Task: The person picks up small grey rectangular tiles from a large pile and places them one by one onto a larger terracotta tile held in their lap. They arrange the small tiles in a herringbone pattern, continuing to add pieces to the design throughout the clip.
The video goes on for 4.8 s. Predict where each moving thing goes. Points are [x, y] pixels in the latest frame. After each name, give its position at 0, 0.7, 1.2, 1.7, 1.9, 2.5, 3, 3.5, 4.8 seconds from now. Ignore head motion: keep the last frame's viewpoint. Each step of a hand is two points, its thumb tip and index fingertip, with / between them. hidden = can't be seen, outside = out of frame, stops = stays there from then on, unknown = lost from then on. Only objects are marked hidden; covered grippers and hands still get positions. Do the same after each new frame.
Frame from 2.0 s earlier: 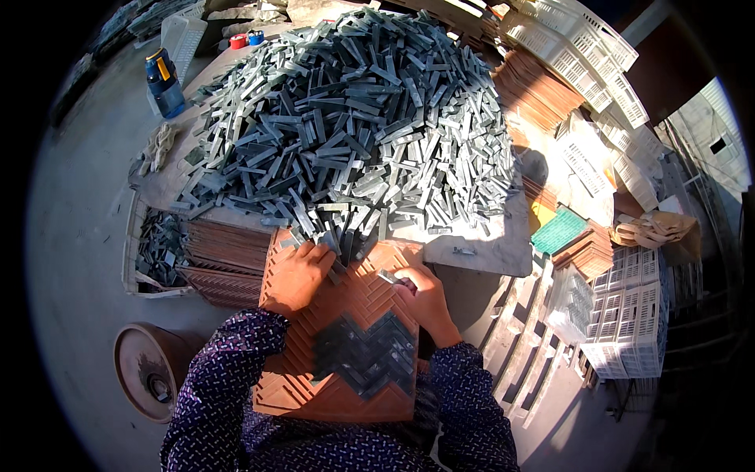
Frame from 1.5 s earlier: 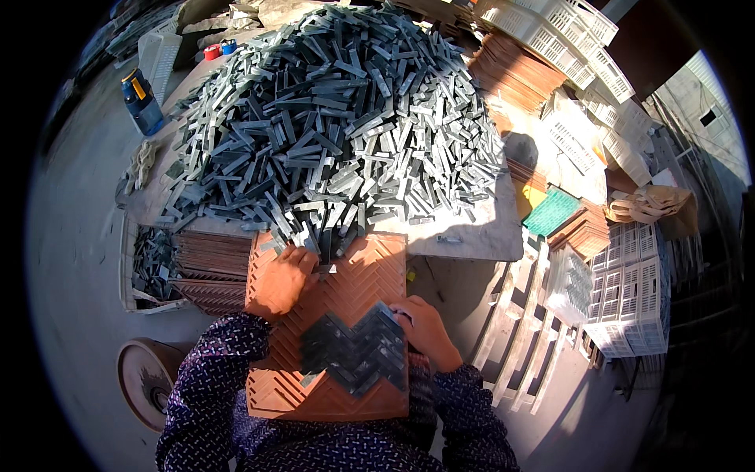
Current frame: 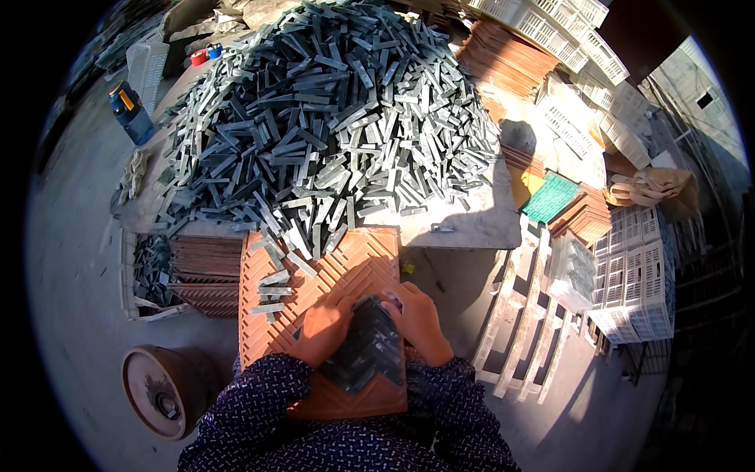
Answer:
small grey rectangular tile: hidden [366, 289] [360, 294] [337, 307] [329, 311] [316, 312] [279, 346] [277, 353] hidden
left hand: [352, 316]/[352, 303] [338, 318]/[344, 303] [298, 310]/[300, 302] [273, 334]/[274, 327] [265, 340]/[265, 333] [269, 352]/[270, 344] [258, 346]/[277, 345] [256, 349]/[274, 350] [221, 296]/[226, 292]
right hand: [385, 304]/[388, 292] [362, 287]/[364, 283] [352, 302]/[357, 285] [333, 315]/[339, 296] [327, 318]/[331, 300] [319, 316]/[319, 302] [290, 340]/[294, 333] [286, 349]/[290, 344] [285, 254]/[287, 233]

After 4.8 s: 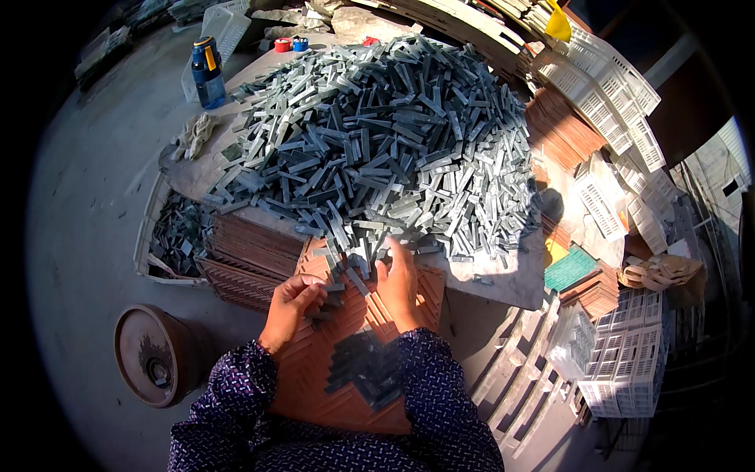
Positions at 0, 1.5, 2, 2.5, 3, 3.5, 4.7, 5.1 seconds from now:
small grey rectangular tile: hidden [407, 260] [414, 266] [436, 303] [455, 321] [459, 322] hidden hidden
left hand: [316, 287]/[322, 285] [393, 353]/[404, 336] [393, 282]/[394, 271] [412, 270]/[399, 260] [411, 317]/[407, 307] [418, 320]/[415, 309] [412, 256]/[408, 241] [418, 250]/[414, 244]
right hand: [379, 264]/[388, 246] [415, 297]/[423, 289] [406, 273]/[416, 259] [445, 309]/[446, 303] [451, 326]/[456, 319] [454, 323]/[457, 316] [442, 309]/[447, 298] [448, 316]/[450, 305]

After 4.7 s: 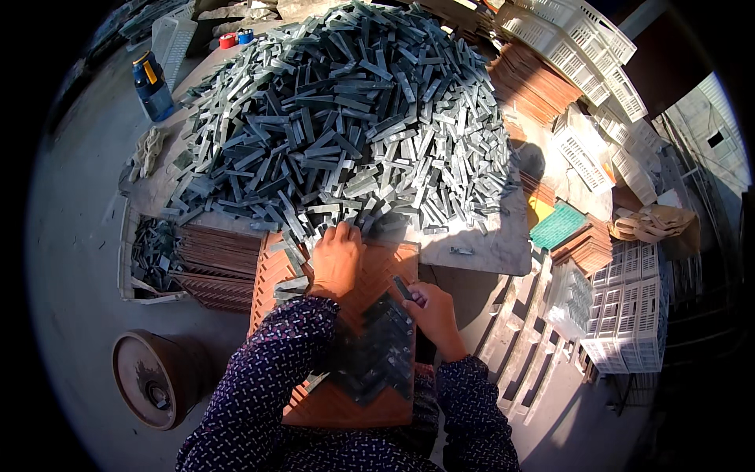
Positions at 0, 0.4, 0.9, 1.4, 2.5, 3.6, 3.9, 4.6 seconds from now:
small grey rectangular tile: [402, 288] [410, 303] hidden hidden hidden hidden hidden hidden
left hand: [361, 249]/[353, 233] [367, 240]/[362, 234] [382, 303]/[385, 281] [378, 303]/[382, 290] [375, 303]/[378, 291] [379, 313]/[382, 307] [381, 314]/[382, 310] [375, 313]/[376, 298]
right hand: [405, 303]/[409, 289] [412, 309]/[413, 297] [407, 294]/[410, 281] [401, 282]/[402, 279] [400, 285]/[404, 277] [391, 292]/[408, 283] [406, 284]/[405, 285] [399, 284]/[399, 283]

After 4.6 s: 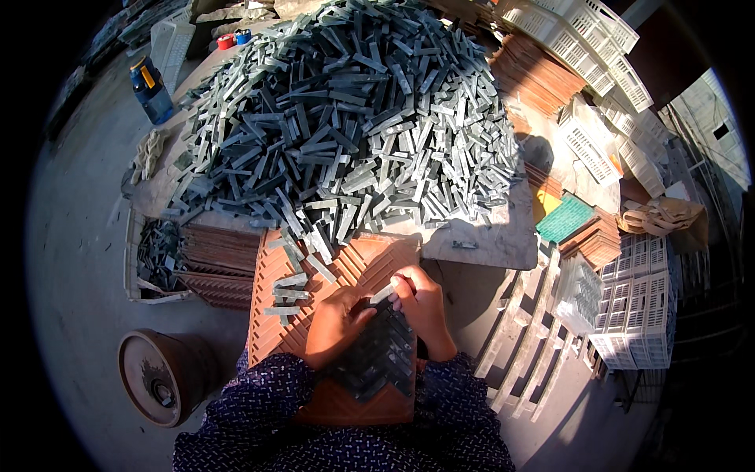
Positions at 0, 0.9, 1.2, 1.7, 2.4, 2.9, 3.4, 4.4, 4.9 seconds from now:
small grey rectangular tile: hidden hidden hidden [401, 257] [403, 272] hidden hidden hidden hidden
small grey rectangular tile: hidden hidden hidden hidden [393, 245] [393, 262] [389, 267] hidden hidden
small grey rectangular tile: hidden hidden hidden hidden hidden hidden hidden [340, 262] [390, 266]
left hand: [368, 308]/[369, 294] [369, 293]/[377, 279] [349, 255]/[349, 242] [363, 219]/[355, 203] [390, 258]/[392, 237] [377, 272]/[387, 249] [377, 282]/[373, 267] [284, 296]/[287, 287] [265, 309]/[268, 300]
right hand: [392, 279]/[393, 278] [400, 265]/[402, 258] [362, 230]/[373, 212] [396, 262]/[403, 257] [407, 283]/[414, 275] [408, 266]/[405, 252] [413, 273]/[405, 254] [339, 278]/[347, 262] [400, 276]/[398, 267]

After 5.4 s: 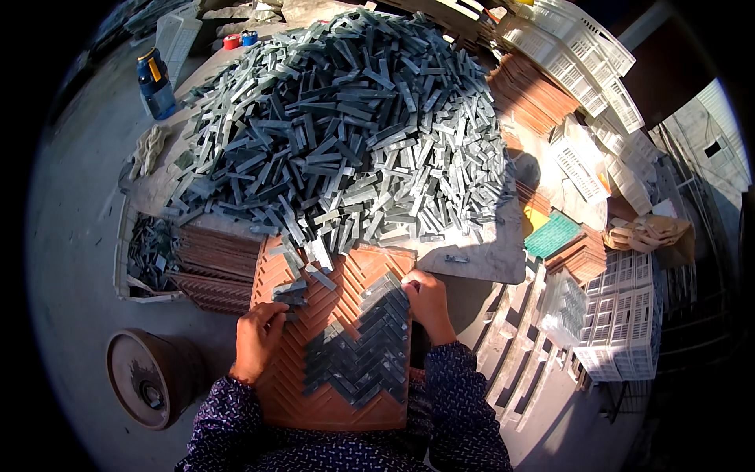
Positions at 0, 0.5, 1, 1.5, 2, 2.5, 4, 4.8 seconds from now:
small grey rectangular tile: hidden hidden [390, 249] [386, 273] [387, 271] [389, 271] hidden hidden
small grey rectangular tile: hidden hidden hidden hidden hidden [386, 236] [388, 309] [394, 271]
left hand: [281, 318]/[282, 308] [283, 328]/[285, 319] [265, 325]/[268, 316] [271, 331]/[273, 322] [269, 329]/[271, 320] [286, 342]/[289, 333] [370, 322]/[370, 304] [385, 281]/[385, 267]
right hand: [404, 285]/[406, 283] [369, 231]/[387, 227] [385, 259]/[391, 250] [390, 282]/[394, 274] [388, 278]/[393, 272] [391, 240]/[386, 232] [396, 314]/[400, 295] [451, 322]/[450, 316]

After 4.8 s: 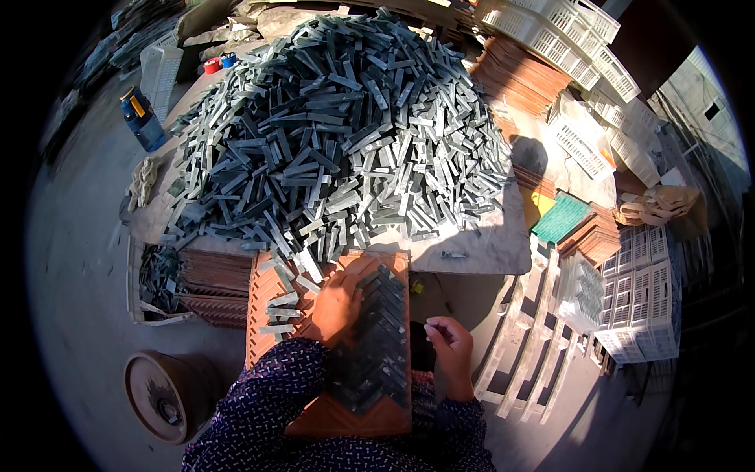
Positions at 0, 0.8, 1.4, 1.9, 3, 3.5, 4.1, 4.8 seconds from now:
small grey rectangular tile: [308, 284] [308, 284] [306, 315] [320, 311] [343, 310] [326, 314] [308, 327] [299, 332]
left hand: [359, 291]/[357, 276] [289, 331]/[292, 322] [250, 346]/[251, 333] [302, 326]/[300, 315] [328, 321]/[327, 314] [262, 341]/[270, 338] [231, 350]/[236, 347] [237, 358]/[238, 351]
right hand: [429, 329]/[429, 322] [368, 276]/[365, 268] [300, 324]/[298, 310] [357, 348]/[361, 332] [350, 321]/[342, 303] [326, 324]/[326, 311] [300, 341]/[305, 330] [287, 338]/[284, 324]

